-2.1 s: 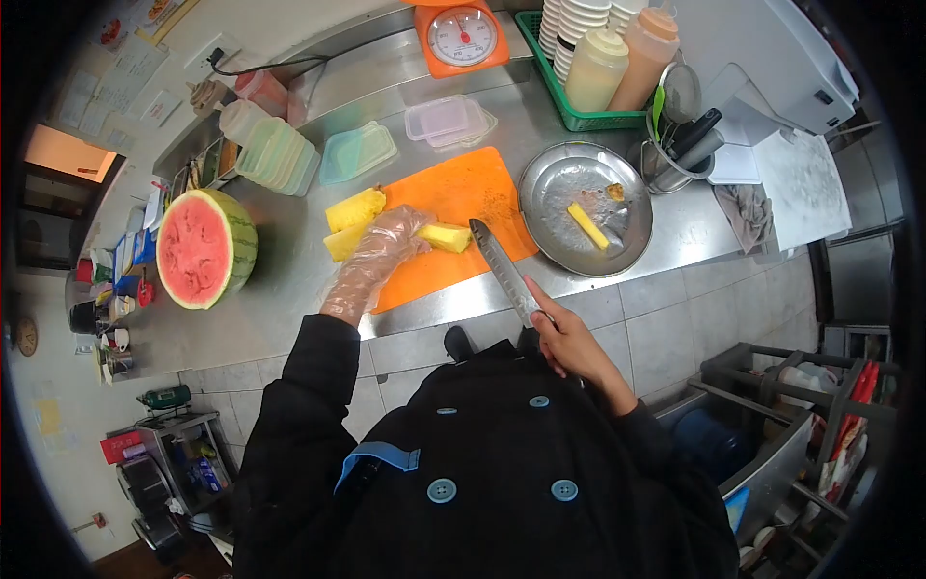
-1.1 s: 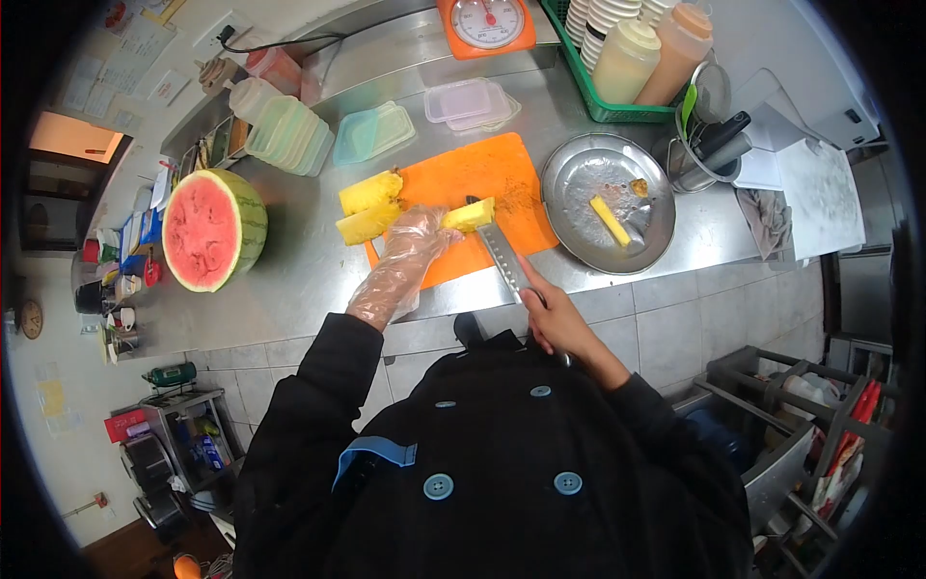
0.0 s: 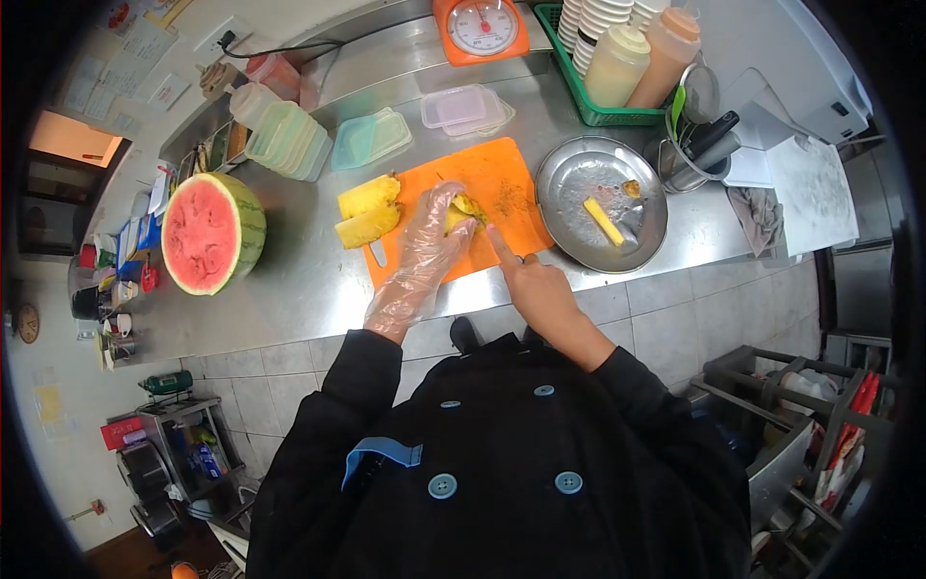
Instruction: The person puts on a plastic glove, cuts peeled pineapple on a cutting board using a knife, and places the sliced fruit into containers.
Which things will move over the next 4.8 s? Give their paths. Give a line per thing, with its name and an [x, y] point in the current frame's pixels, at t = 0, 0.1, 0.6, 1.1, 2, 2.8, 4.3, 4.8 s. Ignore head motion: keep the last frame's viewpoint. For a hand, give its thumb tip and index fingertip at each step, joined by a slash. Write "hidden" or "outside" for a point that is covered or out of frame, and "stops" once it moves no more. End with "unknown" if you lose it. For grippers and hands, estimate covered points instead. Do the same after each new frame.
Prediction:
kitchen knife: [495, 237] [499, 240] [500, 243] [541, 261] [502, 246] [523, 245] [606, 206] [505, 259]
pineapple wedge: [463, 213] [463, 211] [469, 210] [455, 225] [455, 225] [455, 225] [454, 232] [454, 235]
strip of pineapple peel: hidden hidden hidden [467, 188] [487, 182] [530, 150] [585, 198] [585, 198]
left hand: [471, 222]/[455, 182] [468, 224]/[457, 184] [470, 223]/[465, 185] [450, 183]/[436, 168] [486, 164]/[479, 146] [514, 134]/[515, 131] [455, 253]/[440, 235] [444, 252]/[430, 243]
right hand: [519, 279]/[499, 227] [524, 282]/[512, 231] [517, 268]/[516, 262] [566, 310]/[580, 307] [542, 308]/[523, 253] [564, 309]/[543, 261] [613, 279]/[621, 231] [544, 318]/[526, 269]

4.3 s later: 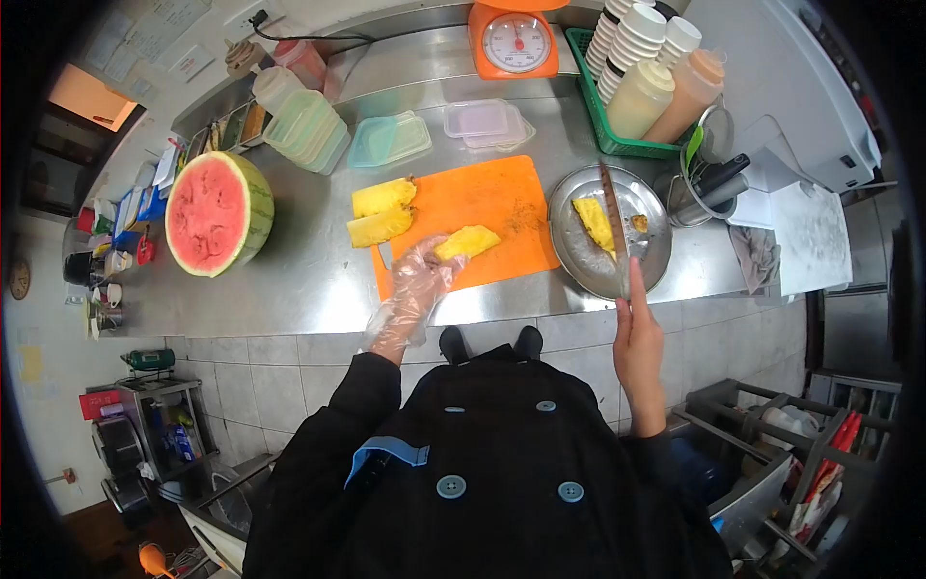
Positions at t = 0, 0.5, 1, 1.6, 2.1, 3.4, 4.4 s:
kitchen knife: [618, 234] [514, 275] [508, 269] [503, 271] [494, 272] [493, 267] [502, 275]
clear plastic container: [299, 124] [299, 124] [299, 124] [299, 124] [299, 124] [299, 124] [294, 94]
left hand: [465, 264]/[451, 244] [454, 262]/[440, 251] [449, 260]/[442, 257] [444, 259]/[440, 256] [442, 260]/[436, 258] [448, 260]/[436, 245] [305, 125]/[284, 92]
right hand: [617, 305]/[630, 260] [545, 336]/[534, 287] [545, 336]/[531, 283] [544, 340]/[525, 286] [537, 332]/[515, 283] [520, 319]/[516, 273] [532, 336]/[529, 291]

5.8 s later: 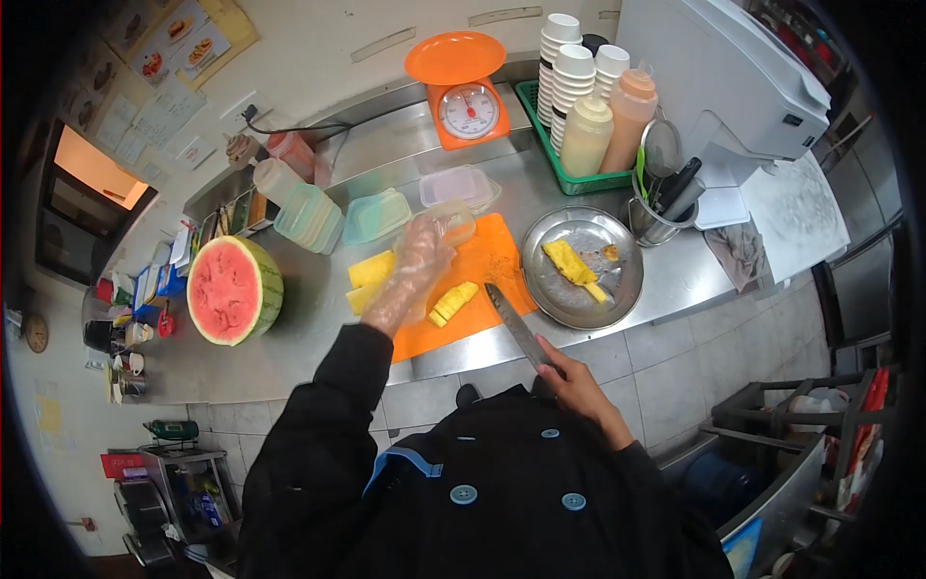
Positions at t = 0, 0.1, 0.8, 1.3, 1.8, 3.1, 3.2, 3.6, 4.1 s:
kitchen knife: [522, 334] [521, 335] [521, 319] [521, 322] [520, 317] [523, 311] [519, 309] [506, 317] [505, 319]
pineapple chunks: [464, 292] [464, 292] [444, 245] [435, 212] [449, 224] stops
left hand: [447, 242]/[443, 229] [451, 263]/[445, 242] [436, 235]/[438, 224] [428, 213]/[429, 198] [431, 216]/[428, 216] [452, 182]/[454, 168] [435, 190]/[435, 173] [440, 230]/[431, 212] [453, 304]/[447, 288]
right hand: [541, 365]/[544, 329] [542, 370]/[538, 340] [540, 359]/[539, 326] [539, 361]/[538, 330] [538, 358]/[538, 323] [542, 354]/[541, 320] [540, 349]/[539, 313] [530, 354]/[525, 319] [532, 361]/[527, 324]

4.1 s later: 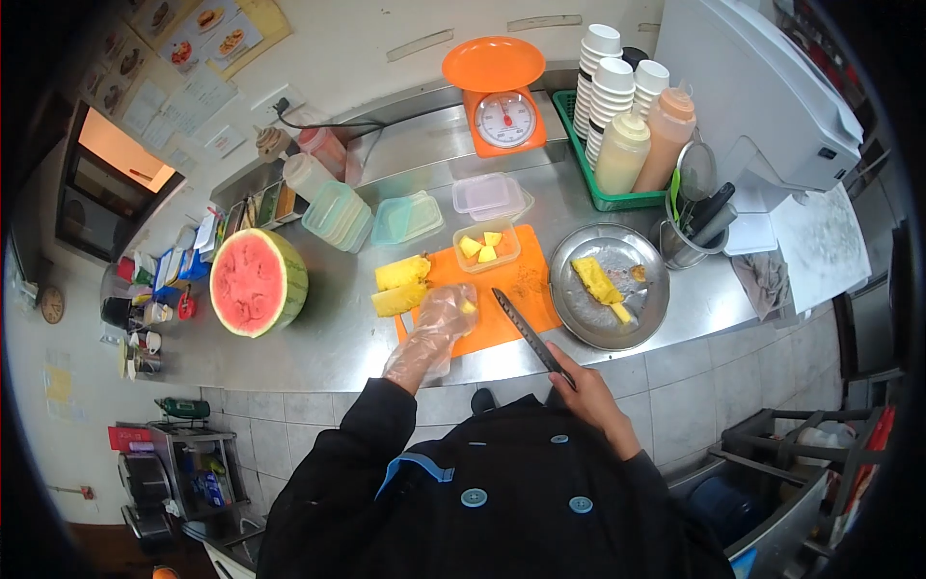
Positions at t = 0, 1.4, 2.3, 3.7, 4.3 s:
kitchen knife: [530, 334] [520, 299] [534, 275] [555, 292] [565, 301]
left hand: [479, 315]/[473, 298] [466, 228]/[491, 240] [479, 219]/[474, 224] [491, 297]/[496, 291] [490, 228]/[496, 216]
right hand: [552, 378]/[551, 341] [551, 354]/[543, 311] [548, 317]/[548, 278] [567, 345]/[573, 307] [574, 349]/[582, 311]

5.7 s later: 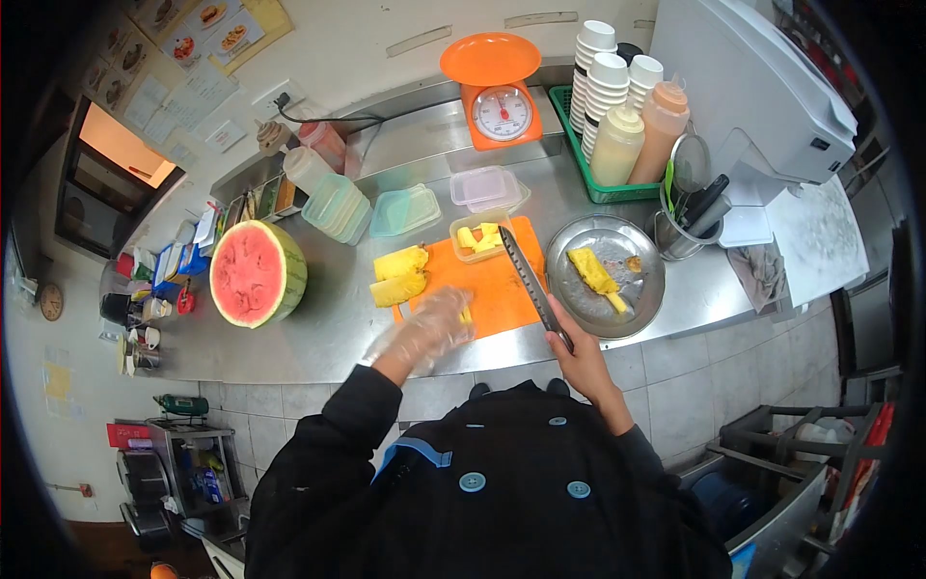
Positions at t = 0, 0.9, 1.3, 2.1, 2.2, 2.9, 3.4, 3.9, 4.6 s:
kitchen knife: [530, 282] [505, 303] [507, 301] [502, 278] [502, 265] [549, 260] [549, 266] [549, 272] [541, 270]
small pineapple chunk: [464, 314] [464, 274] [469, 267] [474, 224] hidden hidden hidden hidden hidden
left hand: [465, 318]/[466, 303] [446, 251]/[471, 244] [451, 245]/[471, 240] [465, 221]/[469, 211] [458, 211]/[468, 203] [489, 217]/[492, 200] [499, 225]/[486, 212] [483, 218]/[486, 194] [475, 218]/[467, 204]
right hand: [548, 335]/[552, 295] [531, 359]/[529, 316] [536, 358]/[531, 316] [522, 314]/[516, 271] [525, 306]/[519, 266] [561, 301]/[565, 263] [561, 308]/[563, 270] [561, 318]/[564, 282] [556, 323]/[563, 283]

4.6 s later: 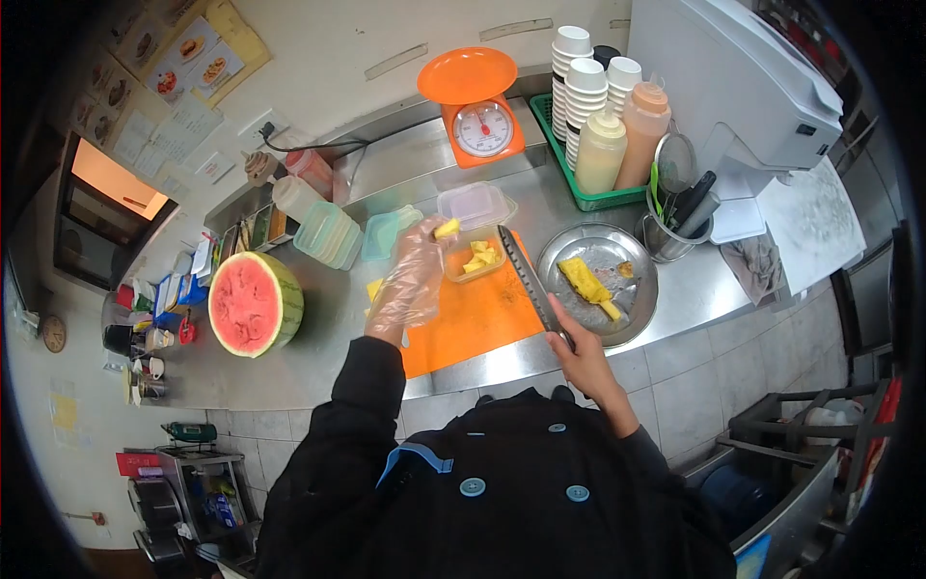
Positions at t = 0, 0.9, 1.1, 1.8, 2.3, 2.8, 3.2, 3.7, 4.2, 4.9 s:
kitchen knife: [530, 285] [503, 285] [500, 288] [492, 283] [475, 290] [478, 285] [487, 272] [512, 267] [524, 298] [490, 338]
left hand: [461, 238]/[453, 225] [474, 250]/[472, 239] [469, 256]/[464, 242] [457, 249]/[452, 235] [450, 247]/[442, 234] [434, 246]/[435, 238] [446, 244]/[445, 238] [467, 246]/[474, 236] [485, 274]/[485, 266] [462, 332]/[450, 320]
right hand: [549, 337]/[553, 296] [522, 337]/[524, 289] [520, 336]/[520, 288] [510, 322]/[506, 277] [493, 332]/[490, 288] [483, 335]/[495, 294] [507, 327]/[511, 281] [539, 325]/[536, 280] [550, 349]/[544, 312] [531, 386]/[509, 342]

